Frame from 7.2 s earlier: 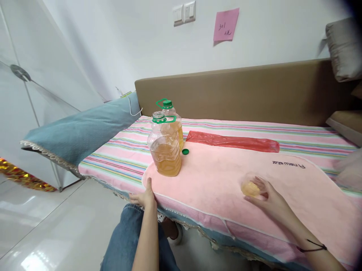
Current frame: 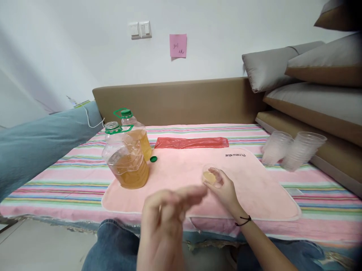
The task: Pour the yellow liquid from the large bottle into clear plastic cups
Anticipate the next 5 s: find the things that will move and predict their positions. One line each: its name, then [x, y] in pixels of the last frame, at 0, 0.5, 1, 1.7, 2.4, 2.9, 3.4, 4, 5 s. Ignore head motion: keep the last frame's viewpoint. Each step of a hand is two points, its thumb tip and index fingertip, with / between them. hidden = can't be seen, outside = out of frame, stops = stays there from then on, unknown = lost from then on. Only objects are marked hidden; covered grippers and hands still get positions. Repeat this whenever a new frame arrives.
clear plastic cup: [210, 176] [210, 165] [204, 156] [198, 148] [196, 146] [204, 145] [246, 147] stops
right hand: [205, 180]/[210, 170] [203, 168]/[209, 160] unknown

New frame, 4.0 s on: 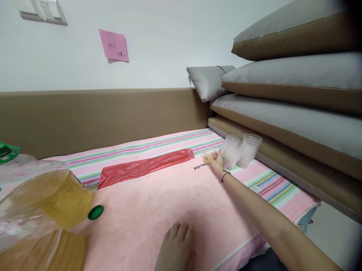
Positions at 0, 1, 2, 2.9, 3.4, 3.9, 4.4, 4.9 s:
large uncapped bottle with green handle: [34, 247] [34, 247] [34, 247] [34, 247] [34, 247] [45, 249] [35, 267] [38, 265]
clear plastic cup: hidden hidden [229, 164] [180, 227] stops
left hand: [186, 253]/[195, 231] [185, 247]/[193, 228] [179, 235]/[183, 219] [159, 253]/[155, 226] outside outside outside outside
right hand: [209, 153]/[211, 151] [229, 145]/[240, 138] [218, 169]/[230, 154] [194, 223]/[198, 195] unknown

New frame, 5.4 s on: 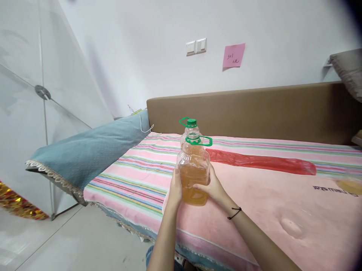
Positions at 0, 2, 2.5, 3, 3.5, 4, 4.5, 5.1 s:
large uncapped bottle with green handle: [194, 172] hidden outside hidden outside outside outside outside

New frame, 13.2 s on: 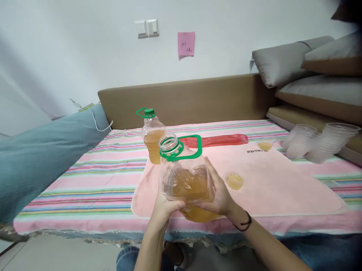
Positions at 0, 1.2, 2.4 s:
large uncapped bottle with green handle: [188, 182] [154, 163] [159, 157]
clear plastic cup: [234, 180] [234, 180] [242, 174]
left hand: [187, 201]/[170, 165] [147, 166]/[133, 154] [222, 174]/[210, 167]
right hand: [193, 205]/[204, 159] [153, 174]/[167, 147] [237, 182]/[233, 169]

